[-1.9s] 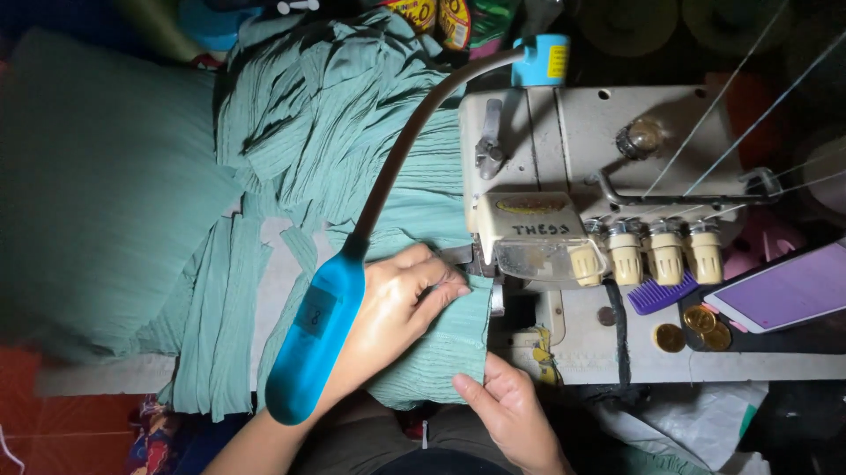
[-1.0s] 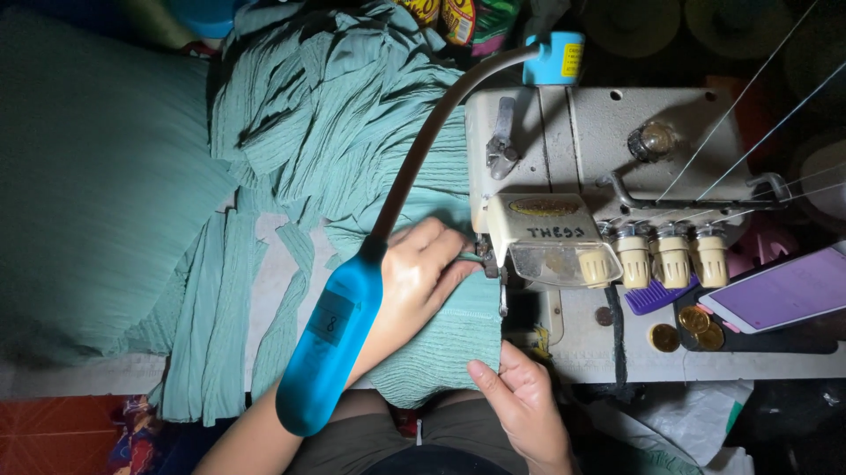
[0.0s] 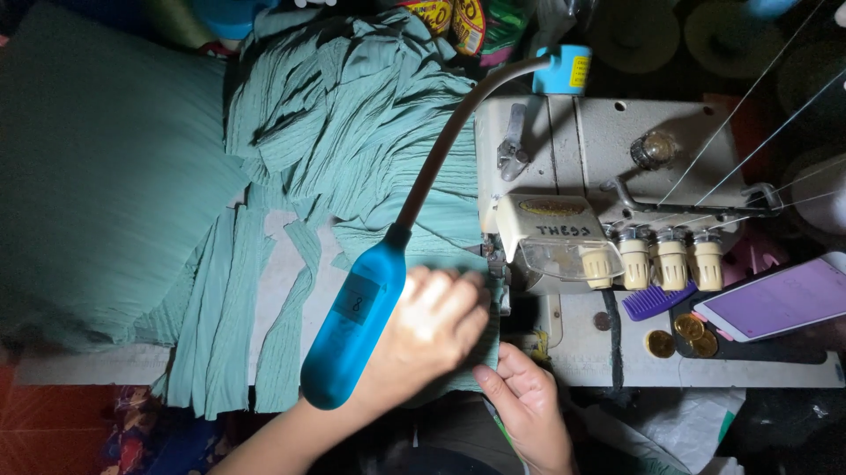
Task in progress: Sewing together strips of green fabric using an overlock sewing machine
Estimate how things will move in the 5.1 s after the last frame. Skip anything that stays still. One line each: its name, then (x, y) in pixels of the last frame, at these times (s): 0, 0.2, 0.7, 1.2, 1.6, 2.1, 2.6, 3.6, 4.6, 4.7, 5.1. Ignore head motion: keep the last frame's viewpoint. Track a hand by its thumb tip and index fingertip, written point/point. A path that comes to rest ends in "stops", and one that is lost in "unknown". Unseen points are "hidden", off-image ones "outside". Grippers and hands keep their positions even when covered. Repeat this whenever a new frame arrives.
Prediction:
green crinkled fabric panel: (436, 303) (432, 296) (442, 268) (446, 293) (436, 254) (430, 217) stops
green fabric strip: (430, 277) (427, 272) (431, 227) (420, 143) hidden hidden hidden hidden hidden hidden hidden
green fabric strip: (291, 310) (291, 310) (291, 310) (291, 310) (286, 315) (280, 320) (275, 324) (418, 347) (481, 308) stops
bunched heap of green fabric: (350, 119) (350, 119) (350, 119) (337, 111) (335, 102) (354, 105) (343, 111) stops
left hand: (474, 309)/(471, 309) (480, 324)/(491, 291) (472, 311)/(480, 290) (452, 225)/(457, 180) (441, 152)/(437, 119) (329, 47)/(363, 39) (293, 319)/(274, 318) (343, 360)/(358, 298) (479, 280)/(453, 290) (479, 281)/(462, 289) (476, 279)/(463, 287)
right hand: (476, 371)/(465, 346) (479, 376)/(469, 356) (484, 369)/(493, 329) (475, 370)/(486, 335) (484, 347)/(494, 315) (491, 331)/(493, 300) (374, 414)/(363, 404) (495, 363)/(479, 363) (480, 396)/(469, 383) (481, 392)/(471, 380) (541, 325)/(516, 308)

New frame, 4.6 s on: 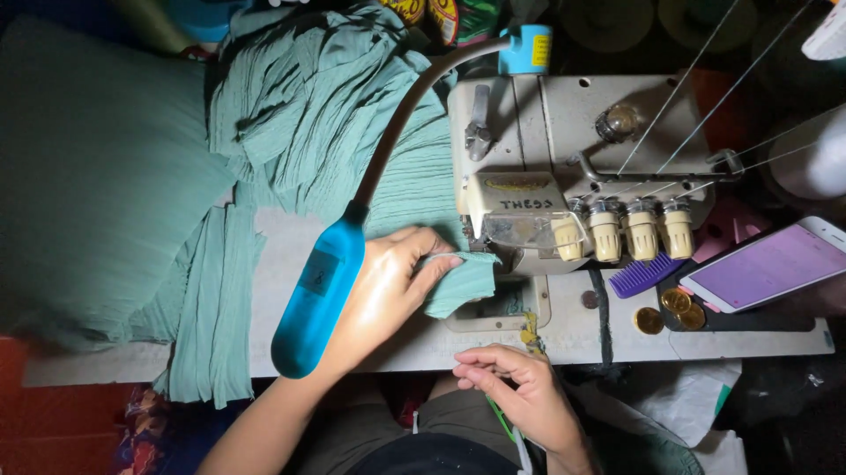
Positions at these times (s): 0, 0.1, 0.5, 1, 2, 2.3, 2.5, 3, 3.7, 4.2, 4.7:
green crinkled fabric panel: (412, 198) (412, 198) (412, 198) (412, 198) (398, 160) (369, 120) (370, 160) (370, 160) (370, 160) hidden hidden
green crinkled fabric panel: (106, 178) (106, 178) (106, 178) (106, 178) (106, 178) (106, 178) (106, 178) (106, 177) (380, 457) (414, 319) (429, 277)
green fabric strip: (456, 281) (454, 282) (456, 279) (446, 279) (428, 241) (373, 231) (372, 257) (372, 257) (372, 257) hidden hidden
left hand: (456, 257)/(432, 268) (457, 258)/(442, 267) (453, 255)/(442, 265) (417, 273)/(463, 265) (432, 240)/(460, 208) (409, 187)/(431, 174) (370, 126)/(384, 102) (70, 283)/(58, 270) (321, 461)/(314, 456) (456, 227)/(436, 233) (255, 254)/(256, 251)
right hand: (467, 372)/(457, 360) (469, 368)/(459, 356) (520, 298)/(493, 282) (515, 287)/(483, 277) (528, 282)/(476, 263) (511, 290)/(483, 285) (455, 354)/(445, 340) (366, 380)/(348, 378) outside (448, 356)/(439, 329) (457, 346)/(451, 318)

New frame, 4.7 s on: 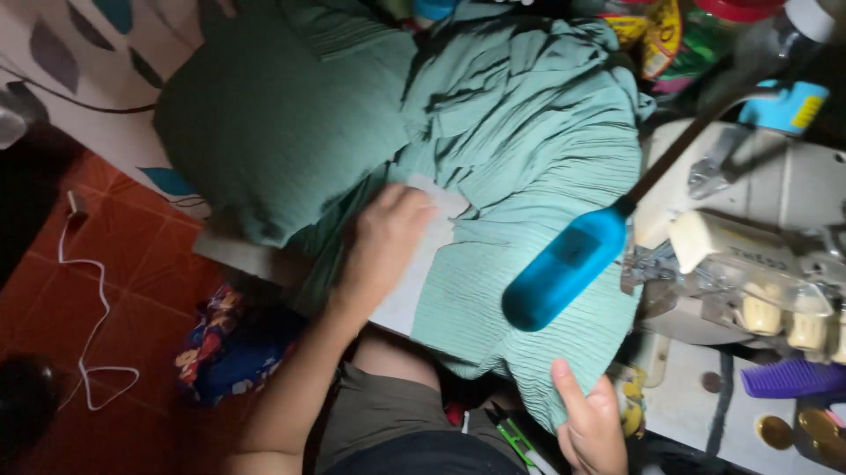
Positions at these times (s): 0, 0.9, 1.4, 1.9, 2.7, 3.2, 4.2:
green crinkled fabric panel: (529, 290) (530, 298) (535, 300) (535, 310) (538, 305) (544, 299) (552, 275)
green fabric strip: (364, 237) (437, 254) (565, 302) (554, 294) (555, 284) (556, 268) (575, 231)
left hand: (425, 209)/(427, 207) (443, 235)/(450, 242) (619, 289)/(593, 289) (614, 269)/(594, 276) (617, 263)/(595, 261) (616, 302)/(600, 297) (619, 310)/(642, 296)
right hand: (563, 363)/(558, 336) (590, 357)/(585, 322) (590, 359)/(585, 321) (579, 362)/(571, 329) (585, 358)/(581, 324) (587, 363)/(584, 326) (581, 369)/(581, 336)

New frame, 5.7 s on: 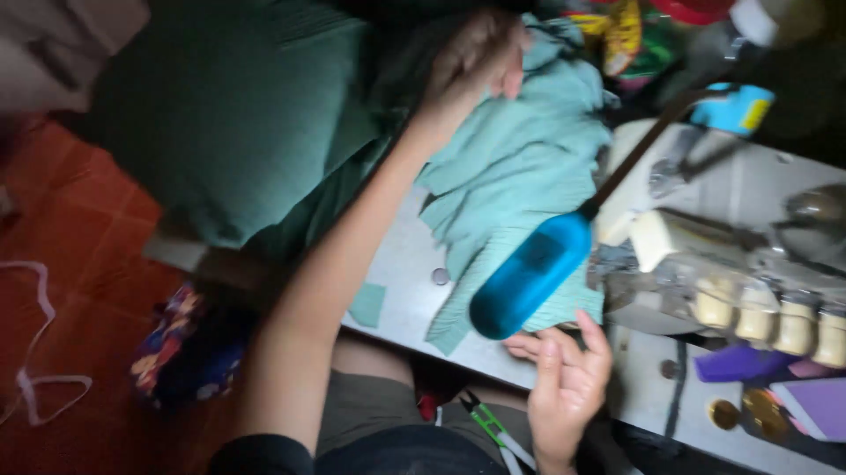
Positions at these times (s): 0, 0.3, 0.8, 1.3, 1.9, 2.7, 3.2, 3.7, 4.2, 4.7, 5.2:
green crinkled fabric panel: (529, 244) (544, 230) (544, 230) (544, 230) (544, 230) (544, 230) (544, 230) (551, 202) (527, 160) (497, 194) (497, 194)
green crinkled fabric panel: (231, 119) (231, 119) (231, 119) (231, 119) (231, 119) (231, 119) (231, 119) (231, 119) (231, 119) (231, 119) (254, 105)
green fabric strip: (364, 270) (364, 270) (386, 204) (579, 279) (587, 298) (582, 294) (564, 286) (558, 263) (508, 230) (478, 262) (478, 262)
bunched heap of green fabric: (509, 112) (484, 103) stops
left hand: (509, 38)/(524, 49) (353, 288)/(365, 267) (371, 206)/(367, 208) (594, 320)/(609, 295) (583, 278)/(561, 276) (586, 272)/(575, 270) (564, 276)/(593, 277) (563, 298)/(590, 268) (550, 197)/(565, 193) (316, 198)/(289, 150) (249, 168)/(248, 164)
right hand: (553, 344)/(581, 316) (529, 366)/(545, 352) (543, 373)/(542, 356) (565, 370)/(558, 357) (585, 363)/(569, 346) (628, 337)/(604, 309) (633, 337)/(598, 305) (638, 345)/(602, 302) (616, 331)/(597, 308) (502, 377)/(500, 361) (395, 277)/(333, 251)

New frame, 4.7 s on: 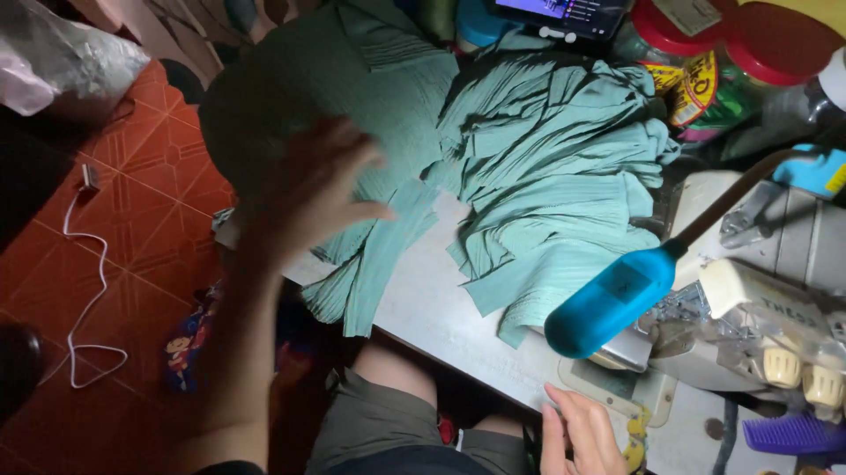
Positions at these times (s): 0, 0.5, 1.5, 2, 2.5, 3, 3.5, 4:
green crinkled fabric panel: (324, 125) (335, 120) (516, 370) (535, 345) (558, 324) (546, 325) (540, 328) (541, 337)
green fabric strip: (383, 257) (383, 257) (383, 257) (383, 257) (399, 243) (548, 355) (608, 335) (601, 328)
left hand: (390, 210)/(375, 165) (347, 177)/(345, 173) (598, 382)/(622, 353) (598, 352)/(624, 350) (405, 209)/(388, 213) (555, 345)/(563, 337) (635, 315)/(608, 325) (624, 306)/(606, 314)
right hand: (546, 407)/(545, 391) (468, 292)/(411, 260) (523, 438)/(520, 392) (540, 424)/(538, 387) (589, 394)/(586, 354) (596, 393)/(593, 356) (584, 395)/(581, 363) (582, 396)/(576, 368)

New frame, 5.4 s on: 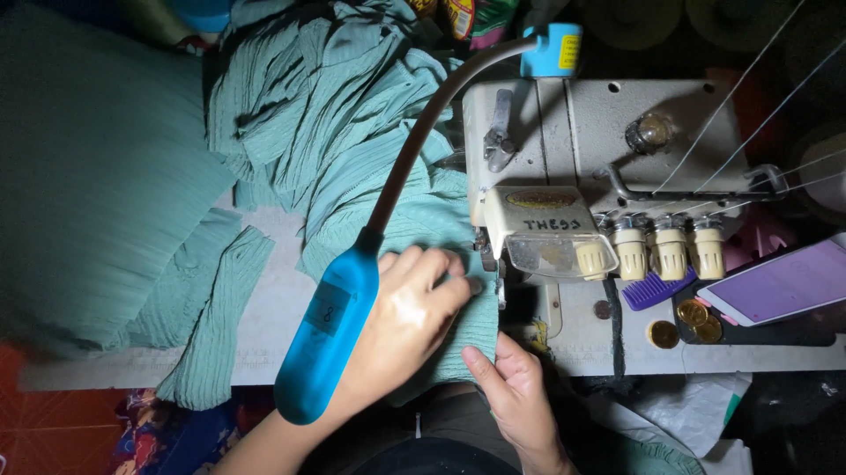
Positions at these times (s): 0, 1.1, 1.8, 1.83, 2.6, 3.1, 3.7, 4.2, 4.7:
green crinkled fabric panel: (423, 290) (426, 296) (428, 229) (425, 228) (410, 228) stops
green fabric strip: (430, 257) (394, 163) hidden hidden hidden hidden hidden hidden hidden
green fabric strip: (192, 270) (192, 270) (192, 270) (192, 270) (197, 287) (206, 258) (366, 381) (455, 339) (455, 305)
bunched heap of green fabric: (330, 106) (330, 106) (317, 90) (317, 91) (314, 120) stops
left hand: (455, 298)/(464, 290) (440, 229)/(453, 193) (423, 89)/(430, 84) (423, 81)/(430, 79) (228, 285)/(205, 295) (199, 228)/(204, 238) (296, 400)/(275, 353) (426, 344)/(428, 288) (452, 281)/(447, 285)
right hand: (466, 351)/(456, 322) (469, 366)/(499, 321) (482, 330)/(478, 298) (482, 328)/(478, 298) (443, 383)/(436, 371) (453, 389)/(443, 373) (375, 402)/(368, 394) (475, 329)/(475, 307) (577, 331)/(572, 310)

